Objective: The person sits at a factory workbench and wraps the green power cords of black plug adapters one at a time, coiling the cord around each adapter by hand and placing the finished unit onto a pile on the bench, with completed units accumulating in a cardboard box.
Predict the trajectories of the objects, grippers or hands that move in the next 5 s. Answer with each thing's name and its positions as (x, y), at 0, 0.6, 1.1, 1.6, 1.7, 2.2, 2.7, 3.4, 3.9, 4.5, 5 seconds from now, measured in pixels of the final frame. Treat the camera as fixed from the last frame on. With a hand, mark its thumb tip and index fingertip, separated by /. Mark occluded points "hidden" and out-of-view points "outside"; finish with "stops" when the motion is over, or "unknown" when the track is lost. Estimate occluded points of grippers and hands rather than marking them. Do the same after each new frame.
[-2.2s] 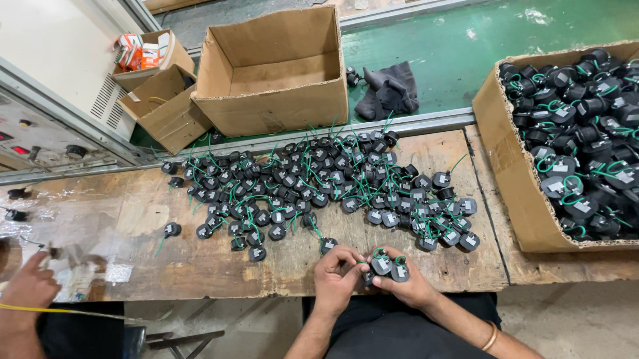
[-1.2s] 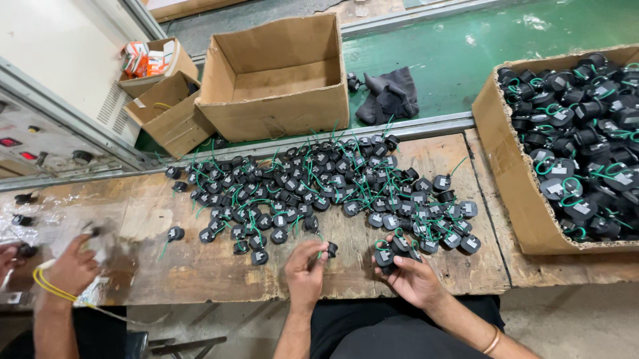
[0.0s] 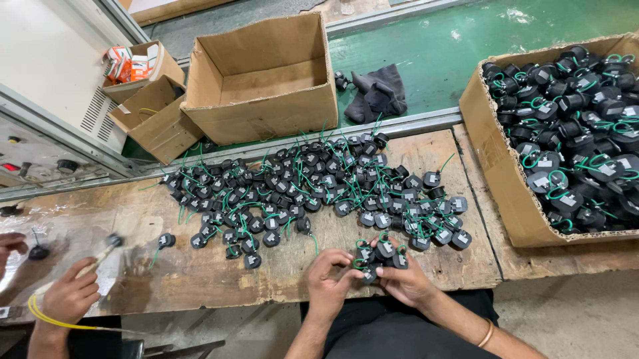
bunch of black adapters with green cords: (381, 257) (380, 257) (375, 261) (378, 266) (378, 268) (384, 261) (374, 260) (368, 263) (448, 266) outside hidden
black adapter with green cord: (368, 273) (371, 272) (364, 276) (362, 282) (368, 287) hidden hidden hidden hidden hidden hidden
black adapter with green cord: (272, 238) (281, 237) (291, 256) (348, 269) (352, 269) (352, 266) (352, 263) hidden hidden hidden hidden
left hand: (359, 271)/(347, 264) (305, 249)/(295, 236) (283, 252)/(285, 244) (355, 265)/(355, 263) (360, 266)/(361, 266) (364, 255)/(369, 244) (369, 256)/(356, 257) (291, 247)/(285, 240) (294, 245)/(284, 234) (302, 242)/(293, 231) (307, 241)/(296, 222)
right hand: (379, 273)/(374, 244) (382, 266)/(375, 240) (379, 267)/(367, 240) (382, 279)/(363, 242) (382, 280)/(363, 243) (383, 266)/(373, 233) (367, 281)/(364, 240) (370, 278)/(361, 238) (444, 291)/(441, 238) (638, 135)/outside unknown

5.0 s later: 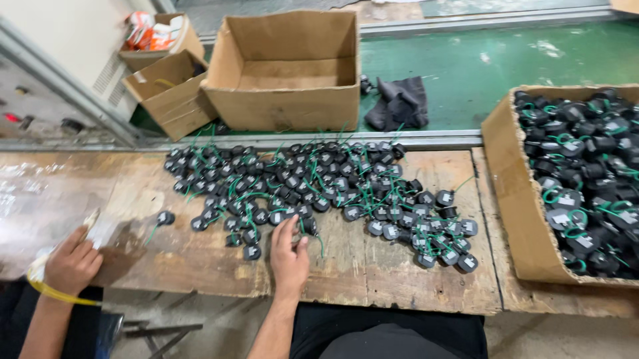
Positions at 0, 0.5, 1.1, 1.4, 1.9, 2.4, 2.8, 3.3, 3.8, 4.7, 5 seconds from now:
black adapter with green cord: (310, 225) (311, 227) (304, 236) (301, 237) (299, 238) (297, 241) stops
black adapter with green cord: hidden hidden (287, 235) (289, 245) (287, 242) (284, 240) (282, 238) (365, 278) (356, 278) (363, 276) (364, 282)
left hand: (304, 239)/(296, 219) (309, 238)/(307, 220) (271, 229)/(279, 227) (270, 228)/(280, 226) (285, 220)/(287, 215) (280, 223)/(281, 217) (275, 229)/(275, 222) (353, 260)/(355, 256) (356, 264)/(346, 262) (357, 276)/(355, 268) (361, 277)/(355, 268)

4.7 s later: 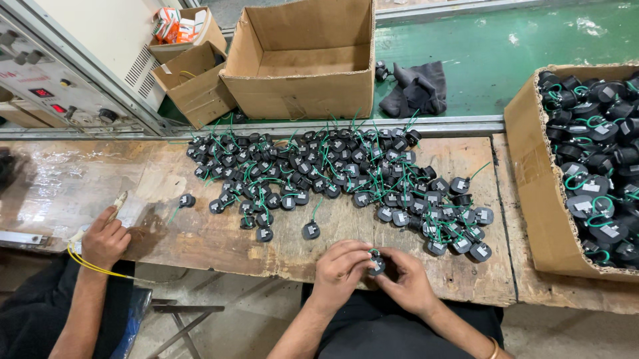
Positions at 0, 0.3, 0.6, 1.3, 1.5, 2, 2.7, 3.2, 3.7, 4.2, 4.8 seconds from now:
black adapter with green cord: (310, 230) (310, 230) (310, 229) (380, 271) (376, 278) (386, 273) hidden hidden hidden hidden hidden
black adapter with green cord: (376, 265) (377, 271) (390, 267) hidden hidden hidden hidden hidden hidden hidden hidden
black adapter with green cord: hidden hidden hidden hidden hidden (334, 194) (385, 274) (377, 282) (379, 283) (392, 286) (376, 297)
black adapter with green cord: (187, 200) (187, 200) (187, 200) (187, 200) (187, 200) (187, 200) (187, 200) (187, 200) (187, 200) (197, 203) (234, 206)
left hand: (369, 264)/(367, 256) (373, 266)/(367, 256) (316, 217)/(303, 203) (371, 265)/(371, 258) (378, 270)/(365, 262) (324, 198)/(329, 187) (382, 254)/(387, 244) (381, 270)/(382, 265) (379, 272)/(369, 269) (215, 186)/(188, 178) (303, 206)/(277, 194)
right hand: (376, 277)/(374, 252) (378, 277)/(377, 259) (376, 273)/(383, 250) (370, 289)/(372, 267) (365, 289)/(368, 270) (374, 280)/(370, 262) (381, 286)/(382, 260) (377, 293)/(378, 274) (378, 293)/(376, 270) (370, 295)/(380, 283) (355, 302)/(361, 290)

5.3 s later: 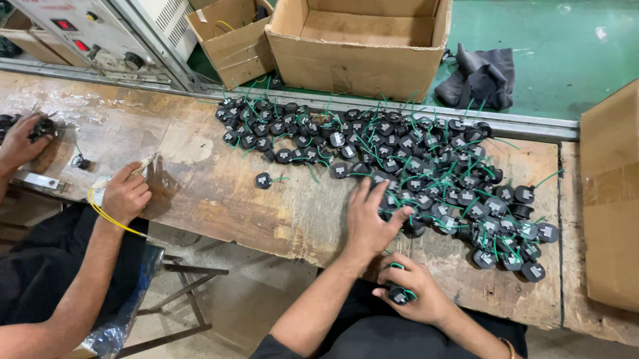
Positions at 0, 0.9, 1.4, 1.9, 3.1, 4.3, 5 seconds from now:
black adapter with green cord: (399, 295) (400, 299) (403, 300) (395, 302) (389, 304) (423, 301) (452, 286)
pile of black adapters with green cords: (394, 170) (402, 178) (408, 179) (406, 181) (401, 183) (405, 186) (415, 183)
left hand: (412, 211)/(384, 183) (251, 112)/(238, 89) (298, 162)/(285, 136) (348, 177)/(327, 166) (268, 99)/(256, 88) (272, 154)/(273, 138) (284, 217)/(268, 193)
right hand: (377, 294)/(382, 283) (376, 300)/(383, 286) (379, 299)/(386, 287) (376, 298)/(373, 284) (368, 300)/(370, 286) (394, 299)/(396, 289) (428, 285)/(424, 277)

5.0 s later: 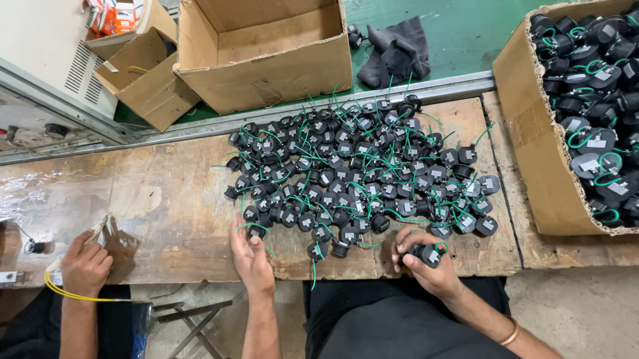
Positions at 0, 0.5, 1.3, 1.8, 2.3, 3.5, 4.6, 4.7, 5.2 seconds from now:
black adapter with green cord: (429, 255) (422, 259) (423, 253) (420, 258) (409, 264) outside hidden hidden hidden
black adapter with green cord: hidden hidden (335, 184) (335, 186) (393, 261) hidden hidden hidden hidden
black adapter with green cord: (316, 250) (316, 250) (316, 250) (316, 250) (316, 250) (318, 248) (286, 240) (297, 249) (384, 261)
left hand: (256, 237)/(236, 217) (319, 199)/(320, 180) (337, 193)/(340, 172) (324, 191)/(327, 185) (390, 254)/(400, 245) (312, 253)/(304, 247) (274, 243)/(268, 234) (285, 245)/(279, 236) (376, 258)/(380, 250)
right hand: (407, 261)/(403, 255) (400, 268)/(391, 255) (403, 258)/(388, 231) (400, 264)/(388, 234) (385, 270)/(386, 246) (616, 137)/outside (365, 268)/(360, 260) (367, 265)/(356, 246) (376, 275)/(372, 251)

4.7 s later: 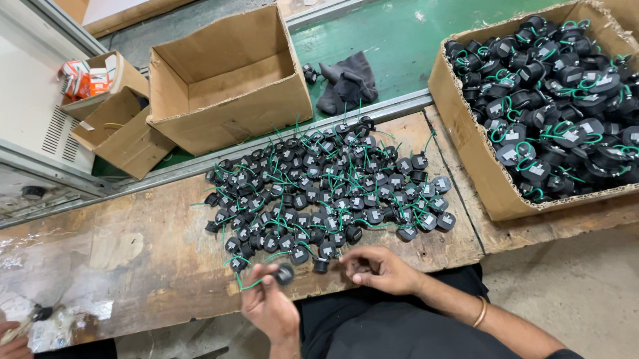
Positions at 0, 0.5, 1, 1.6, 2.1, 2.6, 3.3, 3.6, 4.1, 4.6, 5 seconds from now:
black adapter with green cord: (284, 273) (366, 271) (366, 281) (372, 266) (379, 268) hidden hidden hidden hidden hidden hidden
black adapter with green cord: hidden (330, 249) (315, 238) (297, 225) (331, 247) (364, 268) (384, 255) hidden hidden hidden hidden
black adapter with green cord: hidden hidden hidden hidden hidden hidden (334, 244) (375, 274) (366, 276) (387, 274) (389, 270)
left hand: (272, 272)/(265, 264) (359, 270)/(361, 261) (361, 269)/(348, 263) (293, 222)/(297, 213) (361, 263)/(365, 255) (365, 254)/(354, 257) (327, 236)/(330, 230) (368, 260)/(376, 251) (372, 266)/(356, 263) (319, 201)/(319, 199) (308, 198)/(311, 192)
right hand: (353, 280)/(341, 263) (364, 288)/(357, 265) (361, 292)/(357, 276) (361, 277)/(355, 254) (363, 282)/(363, 262) (369, 279)/(360, 254) (367, 273)/(367, 243) (366, 285)/(363, 261) (359, 290)/(356, 268) (364, 291)/(374, 276) (365, 285)/(373, 271)

